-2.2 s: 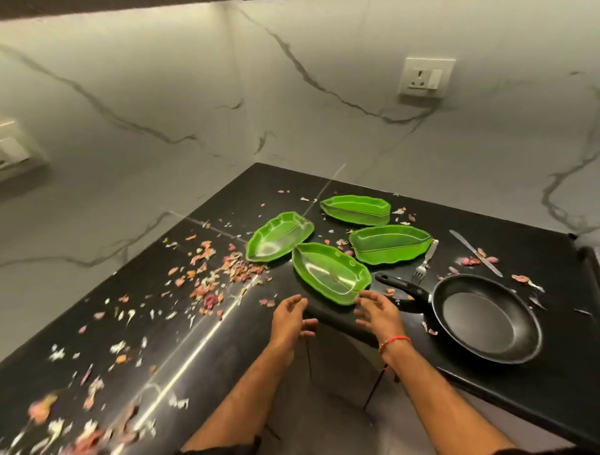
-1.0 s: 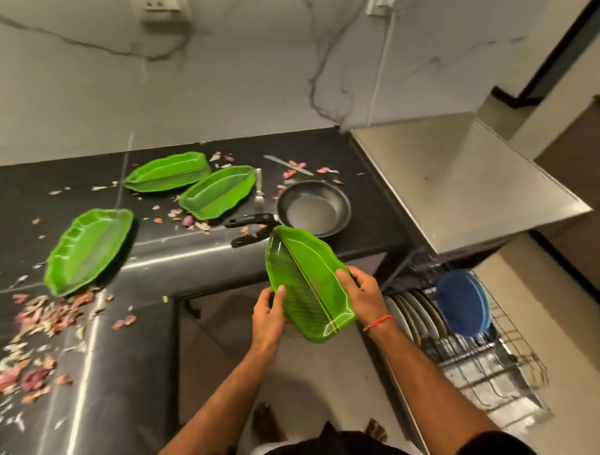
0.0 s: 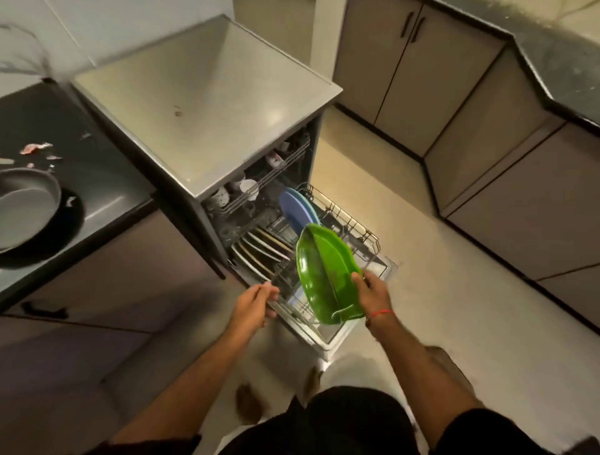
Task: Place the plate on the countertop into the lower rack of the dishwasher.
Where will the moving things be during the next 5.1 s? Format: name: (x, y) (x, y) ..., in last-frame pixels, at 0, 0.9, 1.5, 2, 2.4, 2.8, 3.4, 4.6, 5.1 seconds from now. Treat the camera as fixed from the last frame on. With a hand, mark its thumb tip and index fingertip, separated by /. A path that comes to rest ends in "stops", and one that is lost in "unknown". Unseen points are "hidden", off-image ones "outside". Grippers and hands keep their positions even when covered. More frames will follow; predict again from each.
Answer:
green leaf-shaped plate: (330, 273) (355, 234) (351, 233) (347, 244) (350, 237) stops
left hand: (267, 284)/(278, 292) (344, 259)/(351, 261) (339, 275)/(346, 274) (336, 279)/(343, 278) (338, 267)/(343, 267) (321, 251)/(330, 254) (98, 313)/(109, 303) outside outside
right hand: (351, 278)/(347, 274) (370, 232)/(367, 231) (364, 231)/(363, 228) (359, 249)/(356, 243) (365, 242)/(361, 241) (335, 236)/(329, 234) (152, 248)/(138, 249) outside outside

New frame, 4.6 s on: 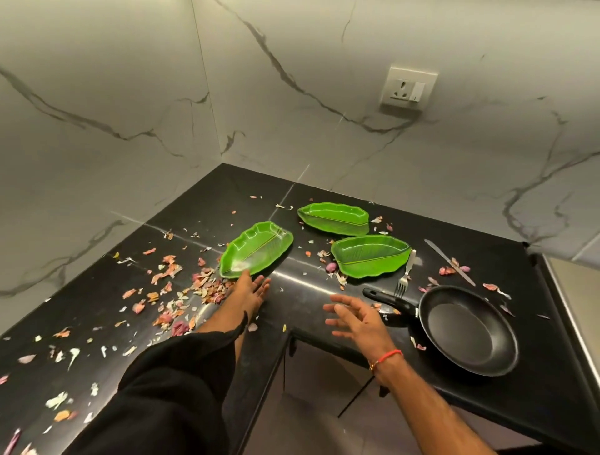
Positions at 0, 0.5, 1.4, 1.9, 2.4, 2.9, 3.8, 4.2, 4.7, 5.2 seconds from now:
green leaf-shaped plate: (256, 250) (320, 269) outside outside outside outside outside outside stops
left hand: (250, 271)/(257, 276) (302, 304)/(301, 310) outside outside outside outside outside outside outside outside
right hand: (338, 307)/(332, 300) (349, 295)/(360, 281) outside outside outside outside outside outside outside outside

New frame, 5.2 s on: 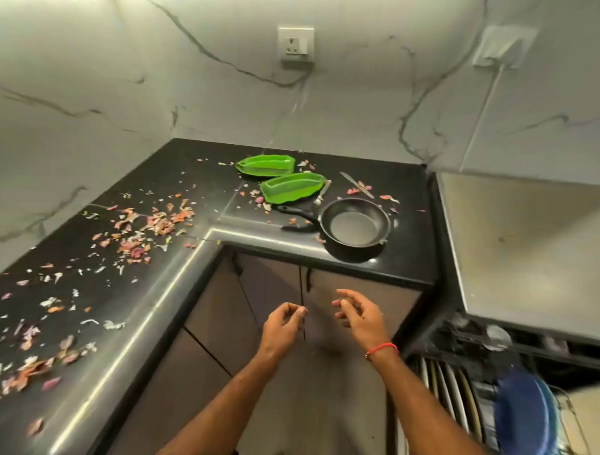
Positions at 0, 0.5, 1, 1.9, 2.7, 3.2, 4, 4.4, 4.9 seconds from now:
green leaf-shaped plate: (292, 187) (292, 187) (292, 187) (282, 177) (387, 269) (493, 449) outside outside outside
left hand: (304, 312)/(305, 317) (278, 265)/(281, 266) (273, 216)/(274, 214) (268, 188)/(264, 189) (352, 317)/(350, 321) (412, 391)/(412, 395) outside outside outside
right hand: (344, 304)/(337, 294) (321, 243)/(316, 234) (320, 194)/(316, 187) (309, 187)/(306, 180) (398, 283)/(404, 276) outside outside outside outside

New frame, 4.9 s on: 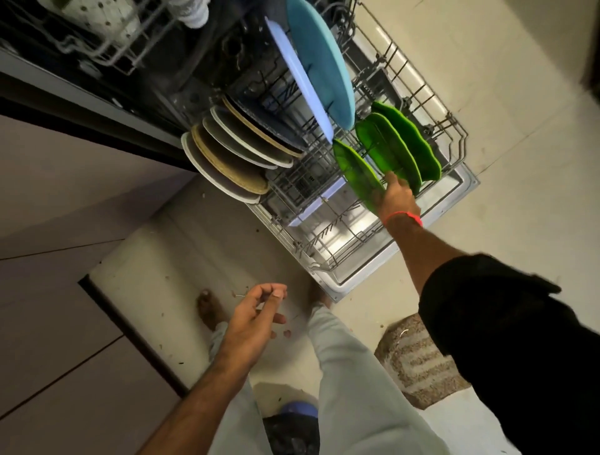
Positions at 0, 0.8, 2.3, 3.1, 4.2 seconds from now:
left hand: (277, 290)/(285, 287) outside outside outside unknown
right hand: (377, 192)/(389, 177) outside unknown

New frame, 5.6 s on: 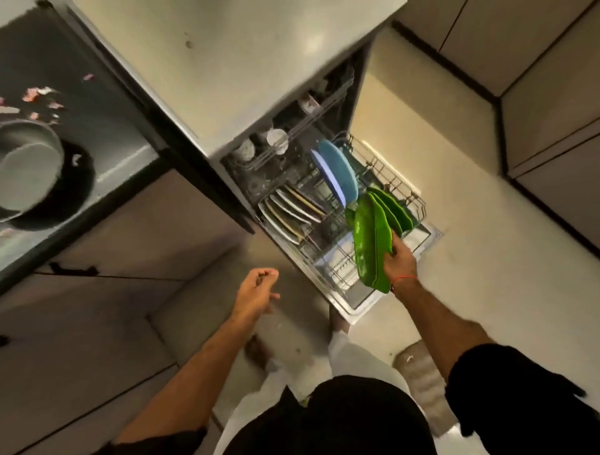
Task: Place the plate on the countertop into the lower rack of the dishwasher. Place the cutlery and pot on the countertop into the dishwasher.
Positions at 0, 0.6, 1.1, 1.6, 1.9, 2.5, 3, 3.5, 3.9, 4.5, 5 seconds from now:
green leaf-shaped plate: (372, 242) (358, 227) (349, 233) (354, 238) (352, 230) (349, 245) stops
left hand: (274, 273)/(276, 276) (329, 249)/(328, 251) (321, 284)/(323, 282) (323, 278)/(324, 276) (318, 263)/(321, 263) (156, 269)/(166, 269) outside outside outside outside outside
right hand: (385, 256)/(385, 234) (378, 240)/(368, 221) (365, 244)/(358, 227) (363, 248)/(366, 230) (362, 251)/(360, 239) (200, 251)/(186, 250) outside outside outside outside outside

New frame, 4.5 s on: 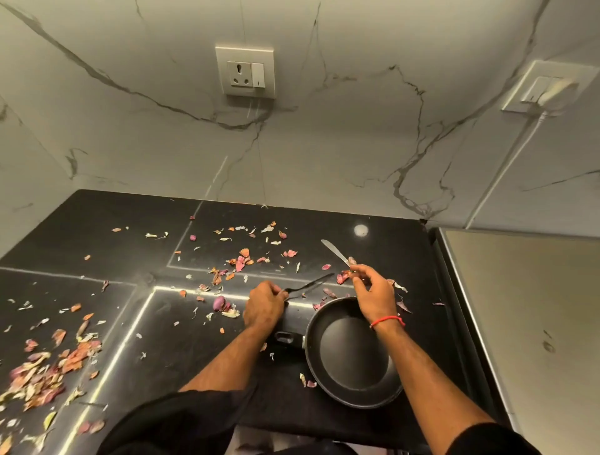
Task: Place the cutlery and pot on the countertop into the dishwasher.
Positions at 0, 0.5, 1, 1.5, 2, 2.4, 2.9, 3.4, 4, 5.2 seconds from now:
metal fork: (308, 285) (321, 323) outside outside outside outside outside outside outside outside
left hand: (286, 291)/(281, 295) (305, 330)/(294, 331) outside outside outside outside outside outside outside outside
right hand: (355, 278)/(351, 267) (346, 325)/(343, 306) outside outside outside outside outside outside outside outside

